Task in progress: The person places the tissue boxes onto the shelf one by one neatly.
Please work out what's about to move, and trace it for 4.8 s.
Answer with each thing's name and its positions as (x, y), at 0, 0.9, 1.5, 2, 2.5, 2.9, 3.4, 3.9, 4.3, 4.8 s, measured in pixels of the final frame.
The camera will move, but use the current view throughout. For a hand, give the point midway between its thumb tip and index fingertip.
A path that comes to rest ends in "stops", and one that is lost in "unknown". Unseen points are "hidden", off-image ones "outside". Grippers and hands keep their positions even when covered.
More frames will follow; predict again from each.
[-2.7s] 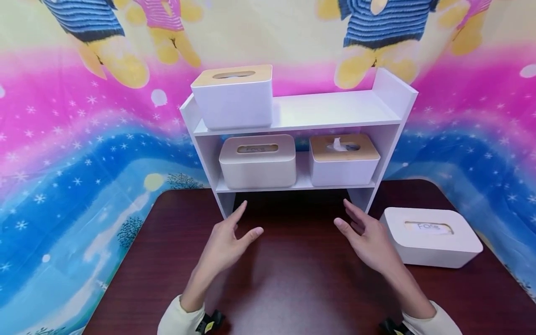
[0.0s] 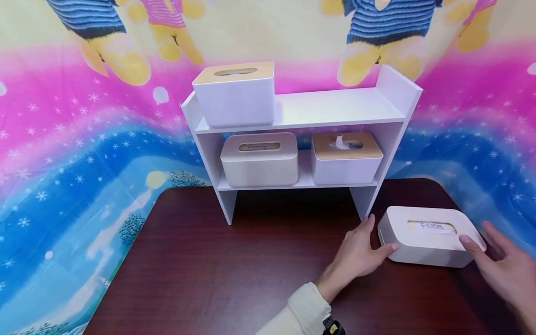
cream-white rounded tissue box: (430, 235) (431, 235) (431, 237) (422, 245) (403, 245) (385, 243) (357, 239) (331, 234) (317, 228) (315, 224)
left hand: (389, 228) (393, 229) (403, 238) (394, 237) (371, 238) (355, 238) (327, 237) (302, 235) (287, 231) (284, 228)
right hand: (482, 228) (475, 237) (471, 242) (469, 251) (451, 249) (430, 247) (400, 241) (372, 234) (358, 228) (358, 225)

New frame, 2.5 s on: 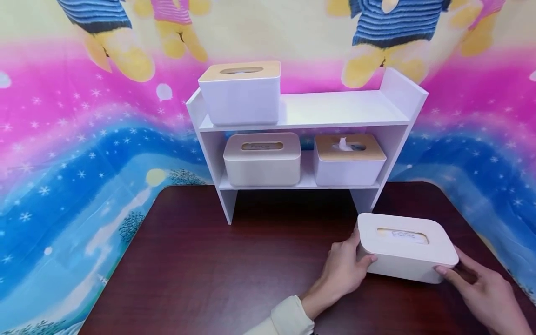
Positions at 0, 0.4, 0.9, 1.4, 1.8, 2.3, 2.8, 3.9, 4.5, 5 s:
cream-white rounded tissue box: (405, 247) (387, 245) (360, 240) (334, 234) (320, 228) (319, 224) (322, 221) (336, 199) (345, 169) (355, 145)
left hand: (373, 240) (357, 240) (329, 238) (304, 236) (290, 231) (286, 228) (288, 223) (295, 198) (296, 165) (299, 135)
right hand: (451, 252) (431, 249) (401, 243) (374, 236) (360, 230) (360, 227) (364, 223) (385, 199) (402, 165) (419, 135)

